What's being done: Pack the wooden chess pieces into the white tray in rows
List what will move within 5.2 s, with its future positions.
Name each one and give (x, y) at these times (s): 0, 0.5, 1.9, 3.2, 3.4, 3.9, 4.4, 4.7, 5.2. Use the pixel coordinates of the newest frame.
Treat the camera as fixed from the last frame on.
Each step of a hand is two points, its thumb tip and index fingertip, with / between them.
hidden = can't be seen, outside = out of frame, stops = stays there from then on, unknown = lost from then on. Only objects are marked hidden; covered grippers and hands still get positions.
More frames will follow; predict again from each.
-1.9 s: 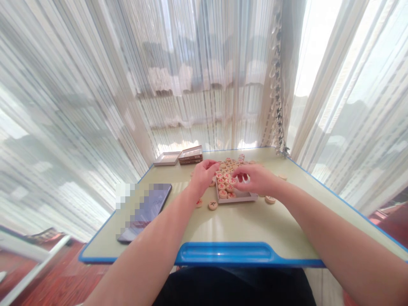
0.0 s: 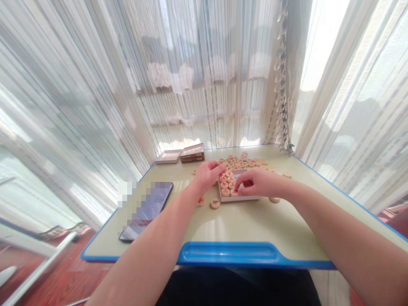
right hand: (243, 193)/(238, 193) (239, 193)/(236, 194) (247, 186)/(247, 192) (243, 188)/(238, 189) (241, 187)/(234, 187) (240, 185)/(233, 184) (241, 177)/(234, 178) (240, 178)/(231, 176) (240, 177)/(232, 174)

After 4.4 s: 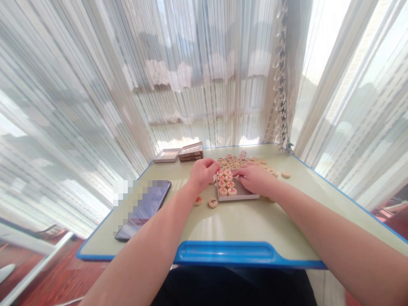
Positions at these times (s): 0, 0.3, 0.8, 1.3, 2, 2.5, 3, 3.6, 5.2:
left hand: (221, 163)/(220, 171) (221, 164)/(220, 173) (221, 164)/(220, 173) (222, 165)/(220, 174) (221, 166)/(220, 174) (221, 165)/(219, 174) (221, 165)/(219, 174) (220, 167)/(218, 175) (199, 154)/(204, 164)
right hand: (240, 176)/(232, 177) (239, 177)/(230, 175) (238, 176)/(231, 173) (236, 177)/(230, 174) (239, 176)/(232, 173) (248, 173)/(237, 171) (251, 175)/(238, 176) (260, 168)/(257, 168) (256, 166)/(260, 173)

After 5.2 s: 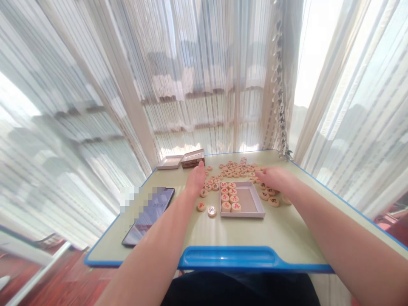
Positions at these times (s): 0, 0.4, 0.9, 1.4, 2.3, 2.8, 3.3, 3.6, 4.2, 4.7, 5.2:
white tray: (241, 200) (241, 200) (241, 200) (241, 200) (241, 200) (241, 200) (241, 200) (239, 202) (237, 203) (235, 204) (235, 206)
wooden chess piece with black character: hidden hidden hidden hidden hidden hidden (214, 182) (213, 181) (211, 177) (217, 178) (231, 180)
left hand: (201, 161)/(206, 171) (212, 173)/(214, 173) (208, 179)/(214, 177) (217, 182)/(217, 180) (219, 186)/(220, 185) (211, 187)/(216, 183) (216, 185)/(218, 184) (217, 184)/(218, 180) (216, 179)/(217, 173) (223, 178)/(223, 174) (233, 185)/(232, 177)
right hand: (256, 173)/(260, 180) (255, 171)/(260, 176) (260, 172)/(261, 175) (252, 174)/(255, 177) (252, 171)/(257, 177) (249, 182)/(247, 185) (245, 182)/(247, 186) (244, 183)/(247, 187) (242, 184)/(244, 187) (240, 185)/(243, 188) (235, 180)/(241, 189)

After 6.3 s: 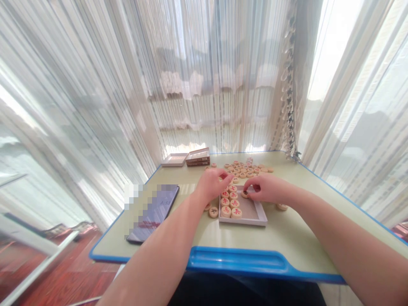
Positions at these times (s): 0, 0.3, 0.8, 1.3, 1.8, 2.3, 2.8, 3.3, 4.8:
wooden chess piece with black character: hidden hidden hidden hidden hidden hidden (258, 180) (254, 184) (249, 201)
left hand: (232, 175)/(230, 179) (232, 175)/(229, 180) (232, 177)/(229, 181) (232, 177)/(229, 182) (230, 177)/(228, 183) (231, 178)/(228, 184) stops
right hand: (249, 193)/(246, 192) (248, 196)/(247, 194) (251, 194)/(251, 194) (251, 192)/(252, 193) (253, 177)/(247, 170) (249, 178)/(246, 178) (252, 183)/(252, 183) (250, 188)/(247, 188) (254, 202)/(248, 201)

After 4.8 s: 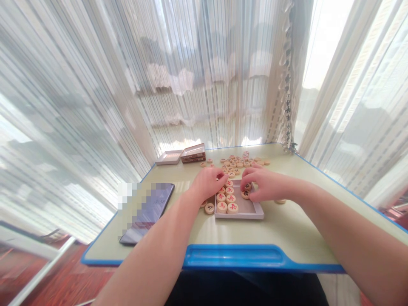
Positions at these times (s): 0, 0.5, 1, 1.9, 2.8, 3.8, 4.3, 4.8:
left hand: (227, 176)/(223, 182) (227, 176)/(223, 183) (227, 177)/(223, 183) (225, 178)/(222, 183) (214, 168)/(217, 170) (217, 170)/(221, 168) (210, 165)/(214, 168) (214, 166)/(217, 169)
right hand: (250, 196)/(244, 195) (250, 197)/(245, 197) (250, 194)/(246, 195) (252, 182)/(245, 186) (254, 167)/(249, 164) (242, 169)/(237, 170) (249, 173)/(247, 174) (246, 173)/(248, 175)

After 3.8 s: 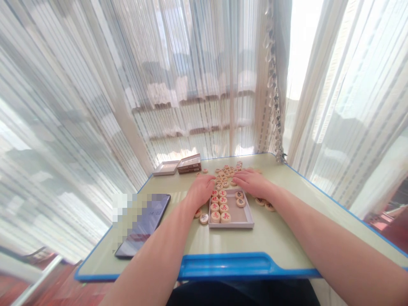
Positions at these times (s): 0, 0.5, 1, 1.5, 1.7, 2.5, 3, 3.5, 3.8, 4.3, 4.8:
left hand: (212, 180)/(216, 178) (205, 176)/(209, 178) (209, 177)/(212, 179) (210, 176)/(212, 178) (210, 177)/(212, 178) (210, 175)/(213, 181) (210, 173)/(214, 179) (206, 170)/(211, 177) (204, 169)/(209, 177) (204, 169)/(210, 178) (206, 171)/(208, 171)
right hand: (235, 179)/(231, 180) (242, 183)/(240, 183) (239, 183)/(241, 185) (240, 181)/(243, 184) (239, 183)/(240, 184) (244, 183)/(240, 184) (244, 181)/(240, 183) (243, 176)/(238, 175) (224, 170)/(221, 170) (217, 172)/(215, 171) (218, 169)/(217, 168)

